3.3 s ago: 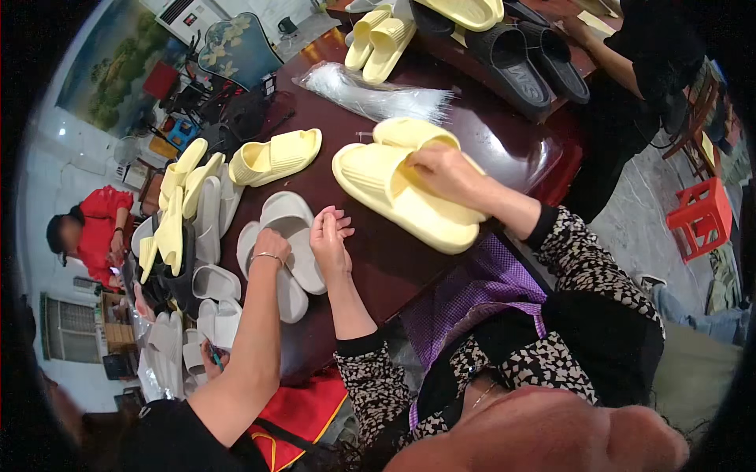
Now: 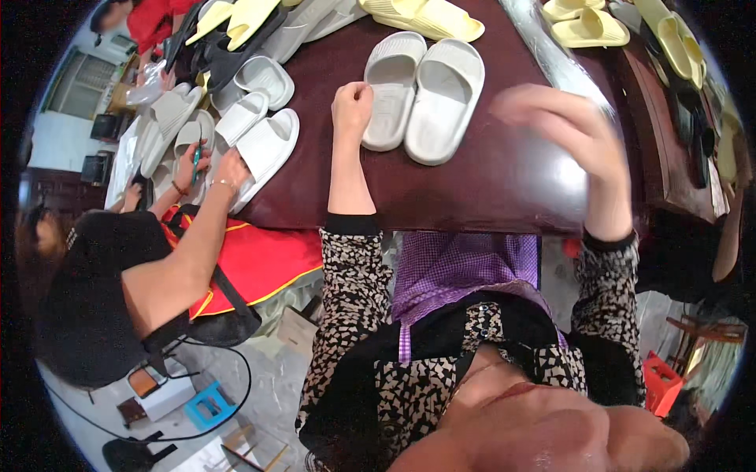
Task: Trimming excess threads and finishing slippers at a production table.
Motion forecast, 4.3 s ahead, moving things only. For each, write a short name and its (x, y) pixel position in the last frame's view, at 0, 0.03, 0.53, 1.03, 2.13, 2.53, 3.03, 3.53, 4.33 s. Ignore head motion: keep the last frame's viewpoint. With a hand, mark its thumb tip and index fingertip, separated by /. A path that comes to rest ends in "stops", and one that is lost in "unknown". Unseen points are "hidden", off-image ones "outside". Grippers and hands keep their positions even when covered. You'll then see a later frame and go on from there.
pair of light grey slippers: (421, 97) (421, 97) (482, 109) (638, 116) (676, 118) stops
yellow slipper (left foot): (399, 9) (399, 9) (399, 9) (399, 9) outside (388, 49) (399, 82) (379, 129) (443, 109)
yellow slipper (right foot): (446, 19) (446, 19) (446, 19) (446, 19) (467, 10) (461, 71) (464, 105) (523, 160) (494, 132)
left hand: (371, 85)/(368, 84) (373, 85)/(371, 84) (397, 86)/(401, 89) (384, 100)/(388, 102) (394, 82)/(399, 83) (383, 79)/(354, 66) (394, 90)/(367, 65) (354, 111)/(347, 84) (489, 132)/(493, 110)
right hand: (548, 124)/(528, 114) (511, 111)/(493, 99) (478, 99)/(479, 98) (652, 106)/(650, 97) (503, 26)/(501, 29) (508, 84)/(507, 77) (506, 118)/(507, 108) (560, 108)/(552, 100) (569, 110)/(569, 100)

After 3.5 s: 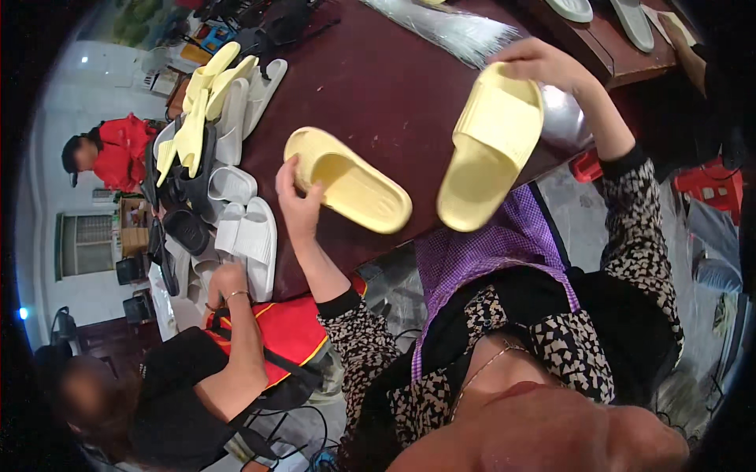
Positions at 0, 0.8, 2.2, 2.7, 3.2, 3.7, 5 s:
yellow slipper (left foot): (347, 181) (391, 140) (391, 140) (391, 140) (391, 140) (391, 140) (406, 142)
yellow slipper (right foot): (491, 144) (461, 130) stops
thin clear plastic tie: hidden hidden hidden hidden (425, 145) (485, 117) (430, 48)
left hand: (316, 178)/(295, 156) (445, 140)/(437, 117) (489, 124)/(498, 121) (352, 235)/(361, 219) (413, 150)/(423, 132) (460, 170)/(457, 162) (407, 134)/(410, 129)
right hand: (501, 71)/(489, 65) (511, 59)/(506, 49) (488, 59)/(478, 33) (486, 50)/(476, 28) (438, 154)/(428, 151) (506, 51)/(494, 50) (437, 52)/(447, 51)

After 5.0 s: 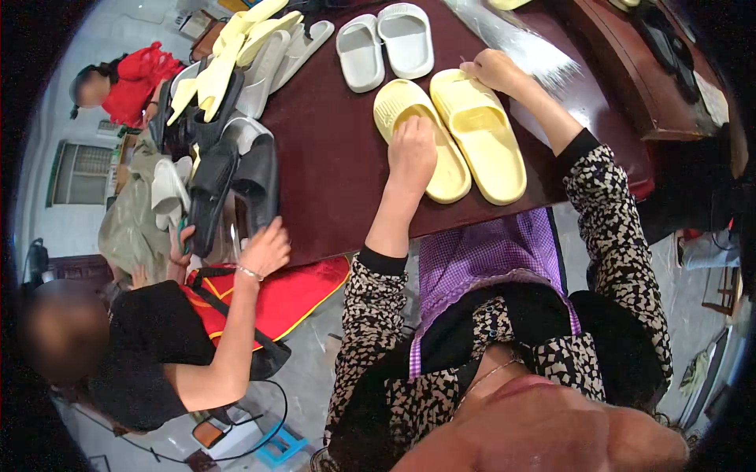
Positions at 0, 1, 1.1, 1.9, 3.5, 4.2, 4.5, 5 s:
yellow slipper (left foot): (421, 139) (437, 149) (438, 150) (446, 169) (446, 169) (446, 169) (446, 169) (459, 159)
yellow slipper (right foot): (478, 135) (478, 135) (478, 135) (478, 135) (478, 135) (478, 135) (478, 135) (507, 123)
thin clear plastic tie: (462, 61) (424, 81) (423, 82) (425, 78) (430, 96) (435, 105) (430, 88) (433, 99)
left hand: (423, 133)/(427, 129) (431, 120)/(426, 102) (426, 114)/(421, 96) (414, 86)/(417, 86) (423, 93)/(432, 94) (429, 108)/(435, 109) (416, 97)/(423, 95) (382, 101)/(372, 95)
right hand: (468, 66)/(477, 69) (427, 67)/(428, 69) (428, 69)/(429, 72) (436, 86)/(436, 87) (439, 99)/(437, 98) (440, 104)/(440, 102) (461, 77)/(457, 71) (484, 151)/(481, 141)

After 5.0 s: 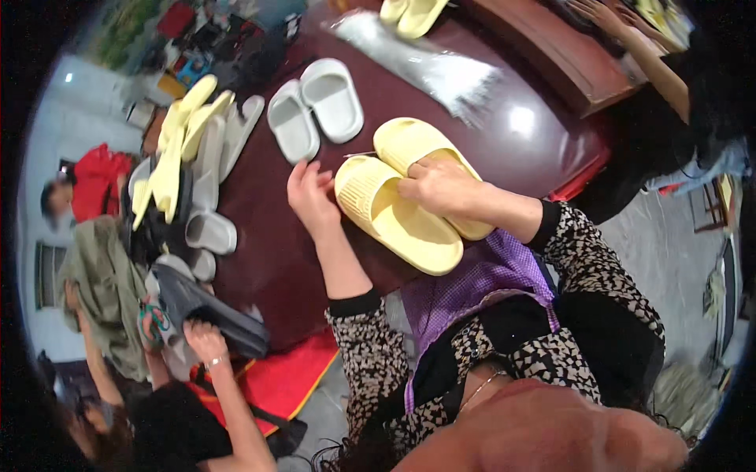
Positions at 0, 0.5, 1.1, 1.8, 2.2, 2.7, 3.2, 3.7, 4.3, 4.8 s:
yellow slipper (left foot): (396, 215) (543, 32) (552, 19) stops
yellow slipper (right foot): (432, 169) (576, 29) (594, 28) stops
pair of light grey slippers: (314, 109) (314, 109) (301, 102) (325, 32) outside outside stops
left hand: (312, 167)/(302, 161) (323, 165)/(315, 159) (337, 153)/(333, 143) (318, 147)/(315, 136) (392, 159)/(397, 150) (308, 150)/(306, 143) (312, 148)/(308, 143) (443, 129)/(444, 121) (414, 148)/(417, 146) (371, 270)/(373, 267)
right hand: (419, 191)/(414, 182) (560, 13)/(554, 10) (311, 97)/(302, 85) (380, 7)/(388, 2) outside (474, 95)/(467, 81) (497, 109)/(489, 103) (458, 133)/(454, 131) (413, 87)/(401, 68) (404, 76)/(398, 58)

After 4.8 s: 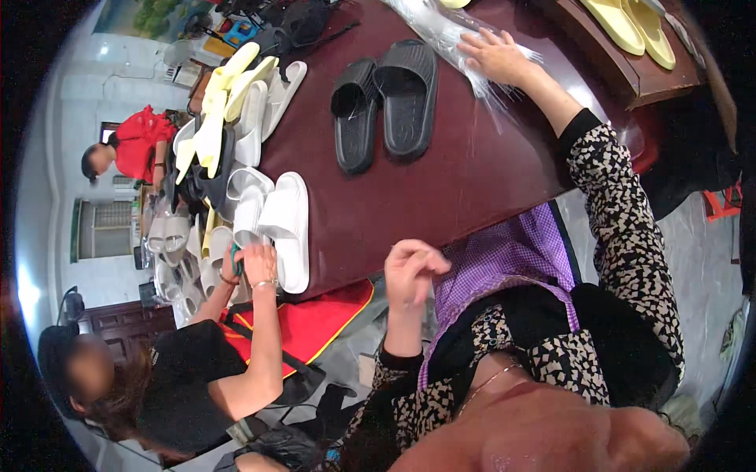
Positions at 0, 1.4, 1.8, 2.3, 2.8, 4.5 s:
pair of black slippers: (383, 106) (383, 106) (385, 93) (449, 89) outside hidden
thin clear plastic tie: hidden (381, 233) (375, 231) (388, 236) (406, 212) (419, 222)
left hand: (423, 252)/(426, 249) (373, 242)/(373, 240) (401, 229)/(402, 228) (405, 236)/(404, 235) (394, 232)/(394, 231) (441, 226)/(440, 223)
right hand: (467, 62)/(461, 43) (422, 123)/(414, 118) (377, 92)/(377, 80) (437, 88)/(438, 82) outside (704, 173)/(694, 126)

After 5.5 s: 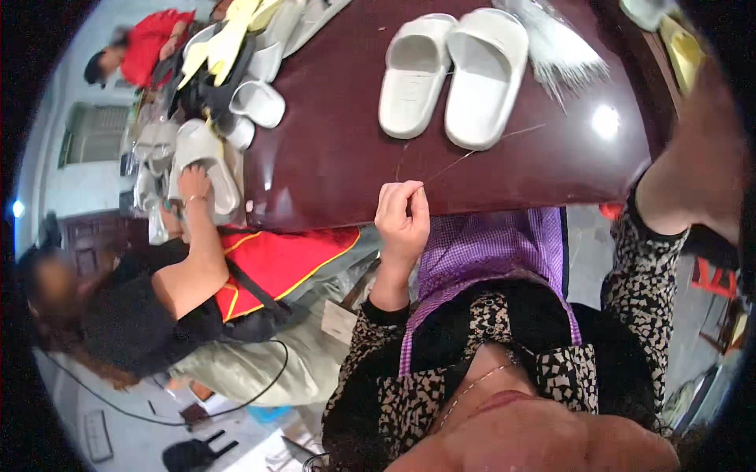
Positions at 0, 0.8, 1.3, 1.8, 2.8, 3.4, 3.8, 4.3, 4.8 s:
pair of off-white slippers: (452, 77) (463, 71) (538, 43) (665, 28) (614, 15) stops
thin clear plastic tie: (419, 183) (388, 174) (375, 179) (411, 165) (433, 138) (445, 101) (446, 77) (452, 88) (449, 91)
left hand: (416, 187)/(417, 184) (396, 187)/(395, 186) (391, 187)/(391, 184) (395, 184)/(394, 181) (409, 168)/(407, 169) (422, 130)/(422, 130) (414, 101)/(415, 99) (428, 109)/(428, 105) (428, 102)/(429, 97)
right hand: (661, 63)/(644, 36) (450, 46)/(454, 39) (539, 29)/(538, 17) (628, 17)/(624, 6) (456, 119)/(453, 116) (471, 72)/(465, 74) (481, 67)/(472, 65) (473, 83)/(467, 80) (473, 95)/(467, 93)

